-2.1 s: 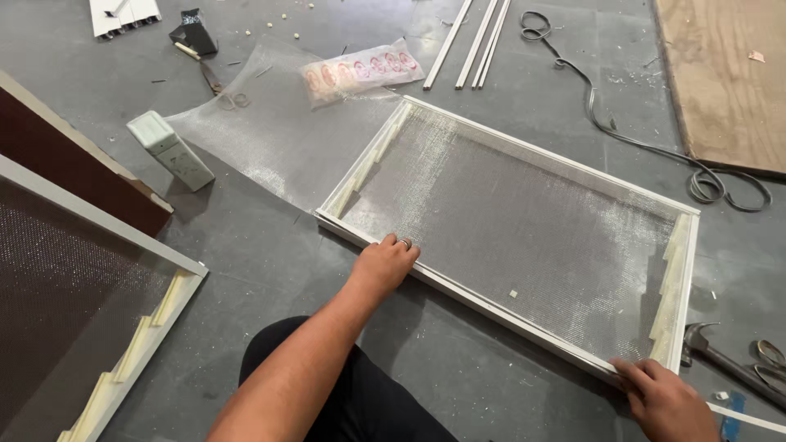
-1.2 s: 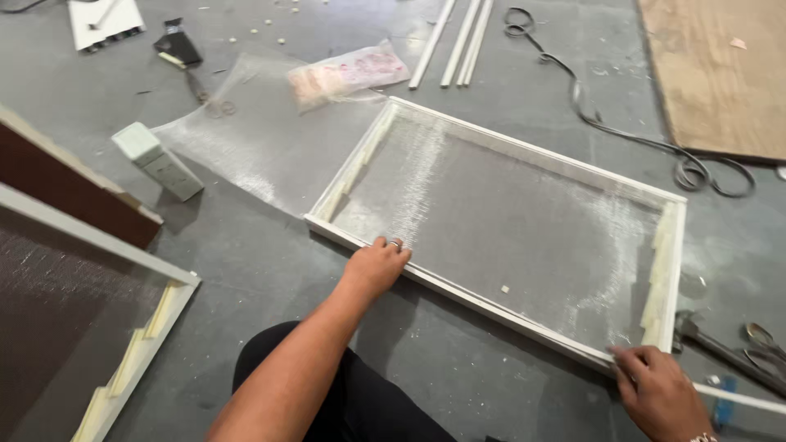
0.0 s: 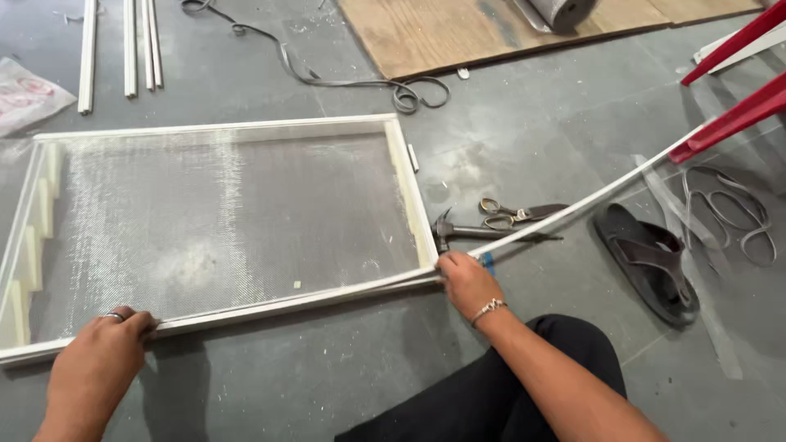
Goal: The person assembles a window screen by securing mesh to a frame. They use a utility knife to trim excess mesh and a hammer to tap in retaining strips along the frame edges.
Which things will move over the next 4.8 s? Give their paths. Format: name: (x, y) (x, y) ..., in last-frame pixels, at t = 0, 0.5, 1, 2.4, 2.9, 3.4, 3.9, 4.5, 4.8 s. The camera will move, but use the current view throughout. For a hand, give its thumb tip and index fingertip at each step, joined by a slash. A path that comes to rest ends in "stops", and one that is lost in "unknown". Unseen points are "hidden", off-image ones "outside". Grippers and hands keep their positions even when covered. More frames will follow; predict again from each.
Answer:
white screen frame with mesh: (227, 227) (209, 205) (207, 192) (229, 184) stops
long white retaining strip: (332, 292) (321, 251) (320, 243) (332, 241) (325, 246) (325, 247) (316, 246) stops
small blue cutting blade: (488, 262) (488, 262) (488, 262) (488, 262) (488, 262) hidden hidden (452, 210) (424, 203)
left hand: (141, 334)/(149, 326) (152, 308)/(151, 305) (144, 300)/(145, 300) (290, 262)/(290, 251) (390, 228)/(396, 220) (404, 238)/(409, 223) (405, 241)/(409, 222) (398, 226)/(394, 217) (395, 224)/(393, 216)
right hand: (442, 278)/(439, 266) (437, 218)/(431, 209) (432, 213)/(431, 208) (433, 216)/(424, 212) (471, 227)/(484, 226) (372, 238)/(384, 231) (372, 246)/(382, 234) (457, 222)/(459, 219) (433, 204)/(429, 203)

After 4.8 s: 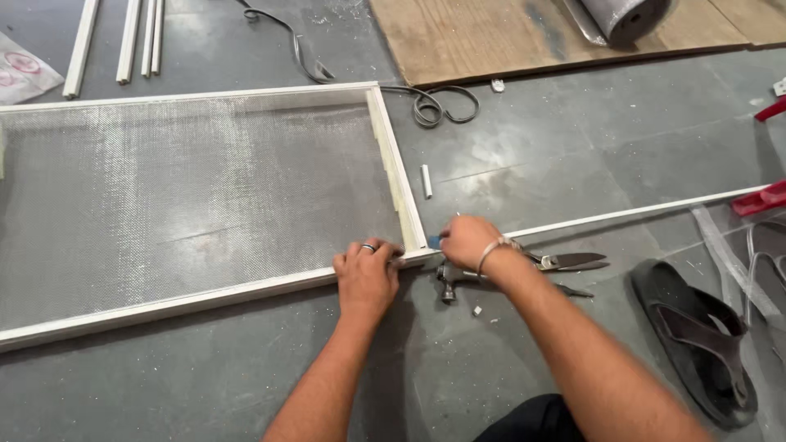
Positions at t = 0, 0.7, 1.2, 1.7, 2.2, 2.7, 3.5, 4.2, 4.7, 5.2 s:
long white retaining strip: (301, 276) (305, 276) (316, 277) (315, 270) (313, 276) (356, 360) (327, 392) (328, 395) (333, 394) (272, 418)
small blue cutting blade: (436, 242) (432, 247) (432, 246) (432, 245) (432, 243) (462, 306) (436, 333) (435, 335) (447, 354) (444, 394)
left hand: (399, 263)/(398, 254) (395, 262)/(399, 251) (400, 261)/(403, 250) (397, 263)/(401, 253) (399, 266)/(402, 252) (443, 331)/(429, 324) (418, 353)/(413, 354) (417, 354)/(411, 353) (409, 345)/(402, 347) (387, 351)/(377, 351)
right hand: (447, 243)/(443, 238) (445, 239)/(449, 244) (431, 244)/(430, 241) (439, 240)/(442, 242) (439, 247)/(437, 246) (471, 330)/(469, 299) (455, 374)/(454, 345) (459, 374)/(457, 347) (467, 390)/(465, 376) (409, 348)/(411, 331)

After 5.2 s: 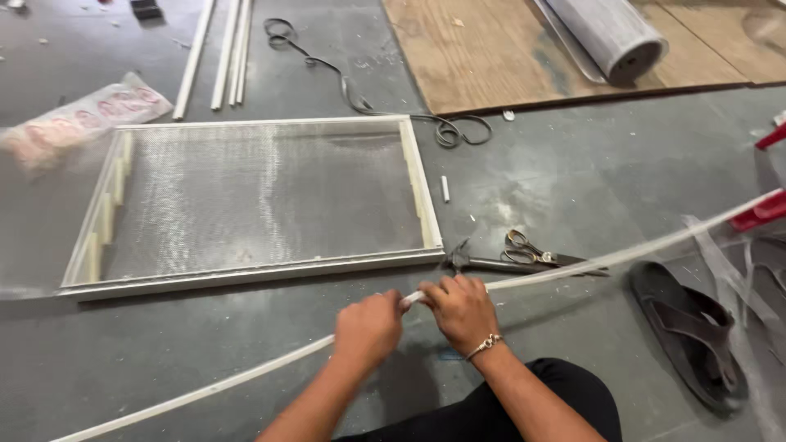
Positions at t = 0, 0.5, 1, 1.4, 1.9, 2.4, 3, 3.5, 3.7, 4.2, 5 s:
long white retaining strip: (313, 347) (154, 272) (228, 301) (285, 263) (287, 267) (285, 265) (252, 273) stops
white strip offcut: hidden (567, 258) (444, 289) stops
claw hammer: (510, 266) (510, 266) (510, 266) (510, 266) (510, 266) (510, 266) (510, 266) (486, 265) (492, 237) (492, 200) (483, 243)
left hand: (404, 301)/(395, 306) (352, 352)/(354, 347) (389, 313)/(396, 293) (356, 270)/(369, 259) (337, 271)/(353, 255) (338, 275)/(353, 255) (338, 266)/(348, 259) (338, 263)/(345, 254) (335, 266)/(345, 256) stops
right hand: (421, 300)/(423, 287) (401, 345)/(401, 332) (442, 289)/(429, 283) (471, 251)/(468, 253) (458, 253)/(458, 254) (454, 251)/(452, 253) (452, 252)/(454, 249) (473, 278)/(476, 264) (487, 249)/(492, 239) (479, 215)/(476, 203) (458, 246)/(460, 243)

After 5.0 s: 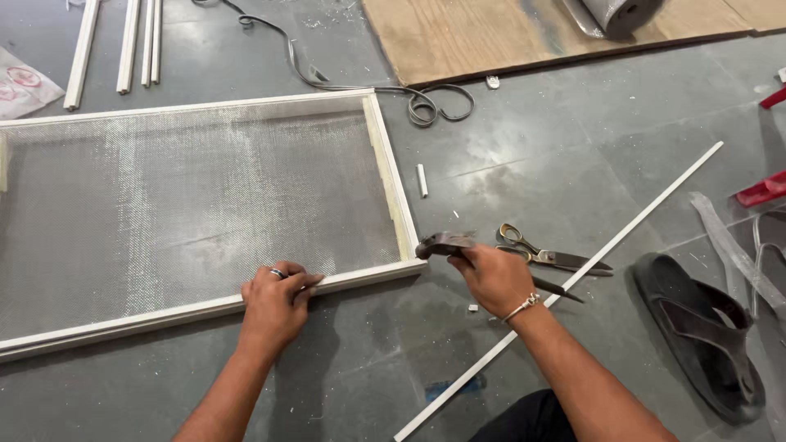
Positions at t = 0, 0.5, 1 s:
claw hammer: (485, 263) (467, 251) (481, 262)

